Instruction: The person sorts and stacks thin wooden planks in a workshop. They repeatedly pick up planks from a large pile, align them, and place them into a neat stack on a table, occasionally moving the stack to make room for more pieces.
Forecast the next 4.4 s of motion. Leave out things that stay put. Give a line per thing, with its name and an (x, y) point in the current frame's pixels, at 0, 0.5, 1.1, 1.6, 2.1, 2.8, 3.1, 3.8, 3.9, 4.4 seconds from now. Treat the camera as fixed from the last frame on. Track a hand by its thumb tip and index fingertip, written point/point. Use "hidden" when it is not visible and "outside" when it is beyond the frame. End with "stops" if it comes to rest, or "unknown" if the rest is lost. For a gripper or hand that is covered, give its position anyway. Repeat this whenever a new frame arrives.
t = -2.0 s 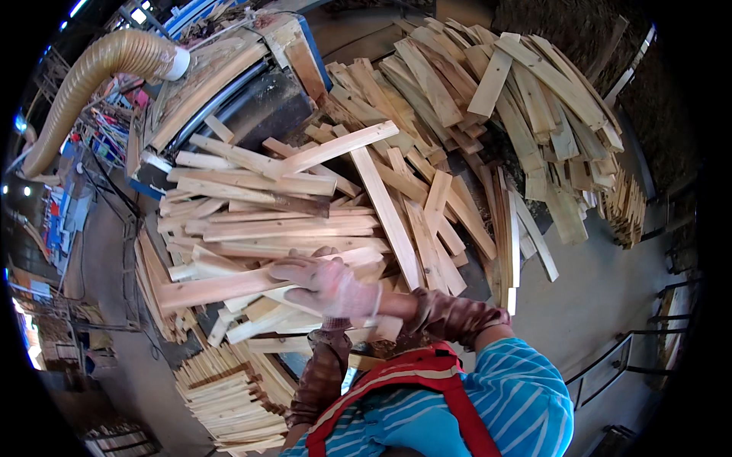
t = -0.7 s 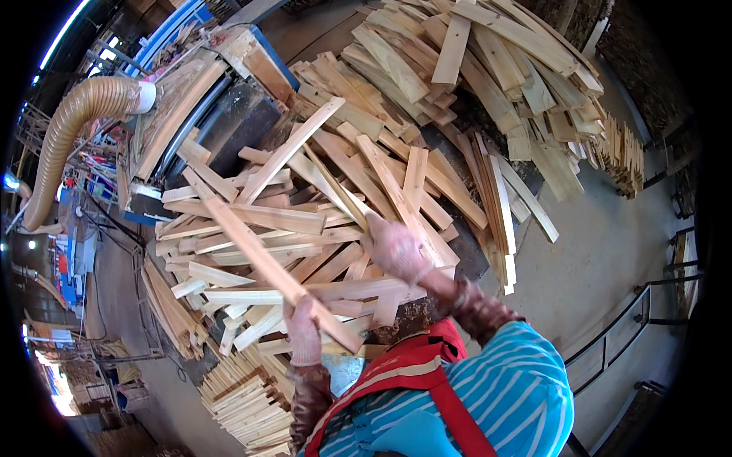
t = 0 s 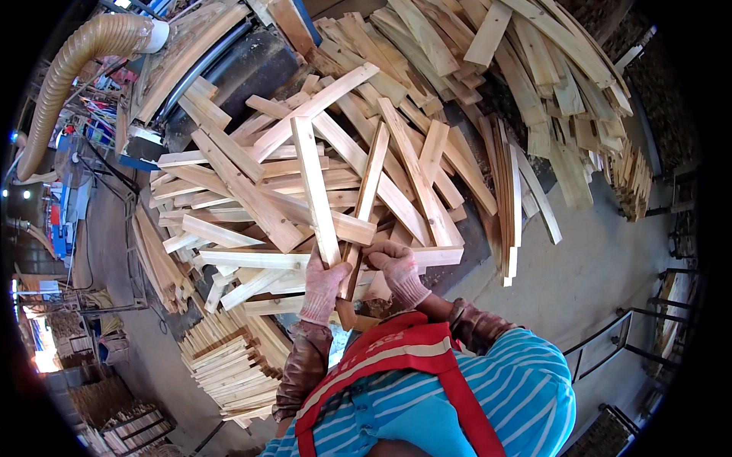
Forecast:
knotty pinkish wooden plank: (320, 217) (335, 231) (371, 209) (317, 250) (264, 289) (205, 228) (199, 278) (242, 248) (219, 250) (199, 247)
knotty cream wooden plank: (286, 207) (296, 216) (323, 203) (301, 210) (301, 210) (301, 210) (294, 203) (288, 190) (306, 171) (276, 207)
wide tan wooden plank: hidden hidden hidden hidden hidden (157, 187) (157, 187) (157, 187) (157, 187) (176, 152)
left hand: (349, 266)/(337, 241) (353, 268)/(348, 252) (374, 231)/(371, 228) (329, 299)/(334, 292) (294, 301)/(299, 288) (282, 255)/(280, 243) (265, 285)/(260, 278) (314, 276)/(295, 266) (302, 280)/(288, 273) (273, 280)/(259, 274)
right hand: (371, 254)/(365, 249) (375, 230)/(379, 212) (417, 220)/(410, 207) (514, 209)/(522, 193) (445, 160)/(443, 146) (319, 288)/(309, 260) (344, 238)/(331, 208) (319, 258)/(325, 243) (341, 244)/(345, 225) (267, 153)/(272, 123)

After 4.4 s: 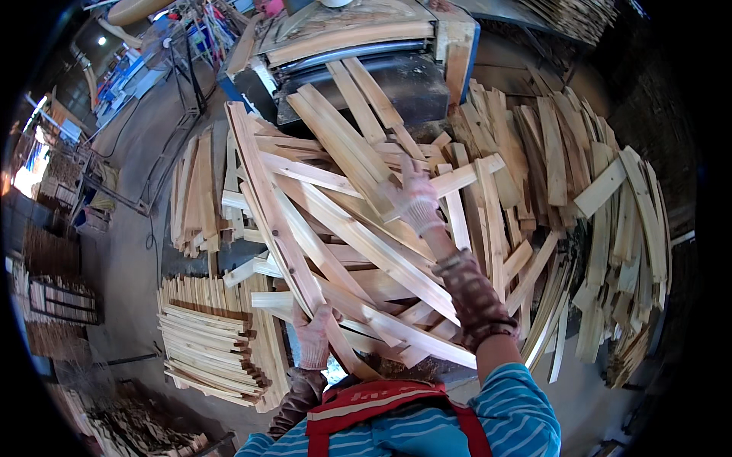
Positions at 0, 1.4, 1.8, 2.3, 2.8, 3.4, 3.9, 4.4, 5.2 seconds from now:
knotty pinkish wooden plank: (286, 246) (203, 367) (189, 316) (204, 310) (197, 310) stops
wide tan wooden plank: (345, 149) (348, 151) (388, 198) (490, 219) (479, 233) (479, 233) (479, 233) (479, 233) (488, 233)
bunch of thin wooden planks: hidden hidden hidden hidden hidden (346, 218) (310, 265) (300, 270) (329, 261)
left hand: (326, 306)/(311, 291) (233, 370)/(230, 369) (204, 319)/(202, 321) (203, 306)/(198, 309) (207, 304)/(204, 303) (348, 328)/(349, 318) (371, 303)/(364, 300) (340, 329)/(350, 316) (375, 307)/(367, 299)
right hand: (385, 186)/(403, 161) (396, 221)/(396, 199) (454, 262)/(453, 240) (495, 298)/(508, 277) (412, 344)/(424, 319) (415, 287)/(427, 255) (382, 337)/(393, 313) (359, 347)/(370, 318) (489, 292)/(491, 281)

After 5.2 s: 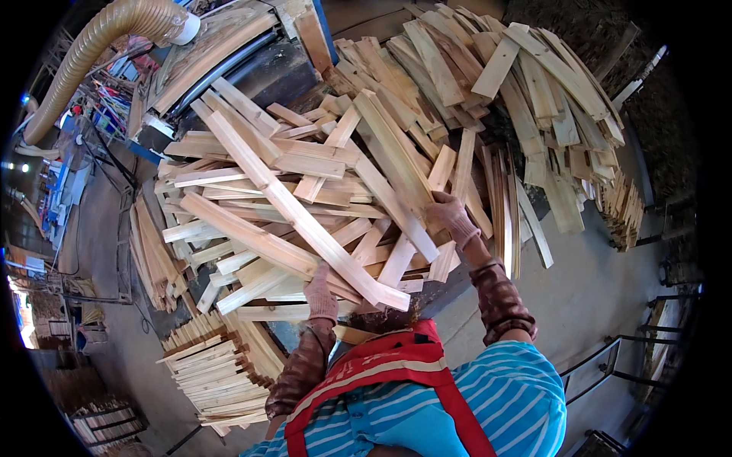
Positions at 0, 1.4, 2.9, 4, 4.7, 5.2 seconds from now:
wide tan wooden plank: (397, 157) (408, 168) hidden hidden hidden hidden
bunch of thin wooden planks: (269, 246) (243, 243) (238, 249) (231, 257) (233, 283) (231, 277)
thin light wooden plank: hidden hidden (389, 188) (435, 172) (477, 15) (468, 21)
left hand: (326, 269)/(319, 266) (264, 273)/(254, 263) (235, 251)/(233, 248) (231, 261)/(226, 263) (230, 289)/(227, 289) (230, 281)/(227, 278)
right hand: (425, 208)/(425, 199) (341, 186)/(348, 188) (404, 245)/(412, 221) (450, 218)/(448, 207) (476, 35)/(478, 37) (397, 192)/(400, 179)

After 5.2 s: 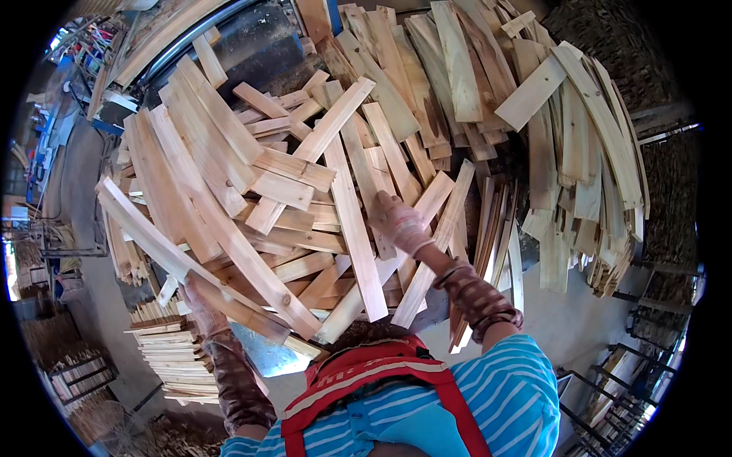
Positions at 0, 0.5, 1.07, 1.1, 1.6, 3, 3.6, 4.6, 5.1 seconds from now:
bunch of thin wooden planks: (189, 274) (193, 260) (172, 283) (165, 273) (161, 327) (194, 415) (194, 418) (175, 407) (154, 375)
narrow pale wooden plank: (367, 183) (412, 220) (347, 230) (334, 229) (150, 315) (163, 313) (155, 324) stops
left hand: (186, 282)/(185, 273) (189, 273)/(187, 263) (181, 287)/(176, 279) (181, 289)/(173, 283) (176, 333)/(168, 324) (211, 418)/(210, 420) (208, 417)/(210, 418) (177, 405)/(181, 401) (144, 369)/(152, 362)
right hand: (376, 211)/(384, 193) (425, 254)/(419, 225) (380, 324)/(391, 296) (373, 328)/(385, 301) (220, 369)/(196, 342) (173, 309)/(173, 305) (201, 398)/(193, 394) (263, 350)/(266, 348) (278, 362)/(281, 358)

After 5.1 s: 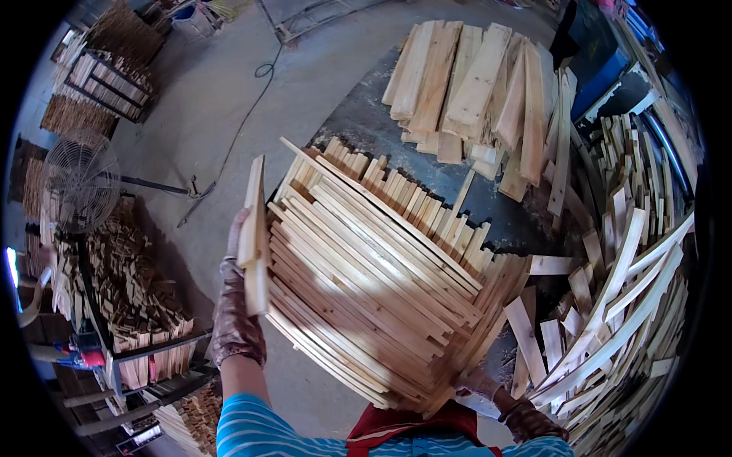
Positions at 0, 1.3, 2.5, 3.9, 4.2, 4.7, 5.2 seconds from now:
bunch of thin wooden planks: (255, 234) (407, 346) (480, 349) (469, 350) stops
smooth pale wooden plank: hidden hidden hidden (479, 355) (467, 363) (464, 383) (457, 397)
left hand: (245, 207)/(265, 212) (381, 398)/(363, 371) (453, 374)/(460, 349) (399, 413)/(385, 405) (397, 433)/(388, 419) (398, 456)/(394, 452) (373, 453)/(363, 444)
right hand: (453, 385)/(459, 383) (521, 329)/(530, 316) (485, 353)/(480, 348) (491, 391)/(488, 391) (473, 347)/(475, 329) (468, 350)/(464, 345) (429, 421)/(425, 418)

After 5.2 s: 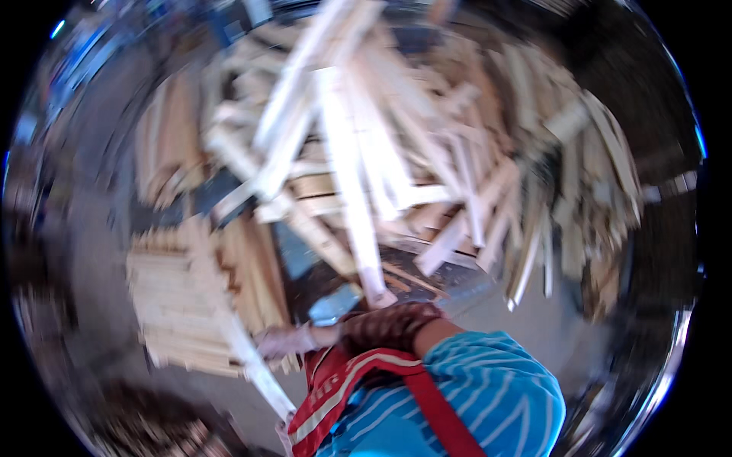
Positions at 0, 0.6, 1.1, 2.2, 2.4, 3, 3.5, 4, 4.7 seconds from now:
smooth pale wooden plank: (234, 326) (459, 144) (527, 261) (534, 247) (534, 247) (534, 247) (534, 247) (534, 247) hidden
whitish wooden plank: (300, 69) (300, 69) (300, 69) (300, 69) (300, 69) (308, 44) (290, 115) (302, 123) (234, 166)
yellowish wooden plank: hidden (390, 152) (390, 152) (390, 152) (390, 152) (404, 137) (448, 127) (472, 147) (472, 147)
long whitish wooden plank: (349, 183) (349, 183) (349, 183) (349, 183) (349, 183) (349, 183) (349, 183) (361, 169) (413, 168)
cream wooden plank: (321, 95) (321, 95) (321, 95) (321, 95) (321, 95) (321, 95) (321, 95) (321, 95) (271, 141)
left hand: (291, 412)/(284, 409) (334, 259)/(303, 234) (303, 223)/(312, 220) (336, 248)/(333, 243) (314, 240)/(296, 232) (274, 122)/(259, 118) (308, 203)/(302, 199) (324, 194)/(319, 191) (286, 221)/(280, 216)
right hand: (256, 357)/(260, 357) (457, 241)/(467, 214) (505, 296)/(521, 290) (482, 182)/(491, 173) (447, 146)/(447, 132) (425, 171)/(419, 159) (460, 181)/(463, 162) (362, 206)/(380, 166) (347, 141)/(337, 126)

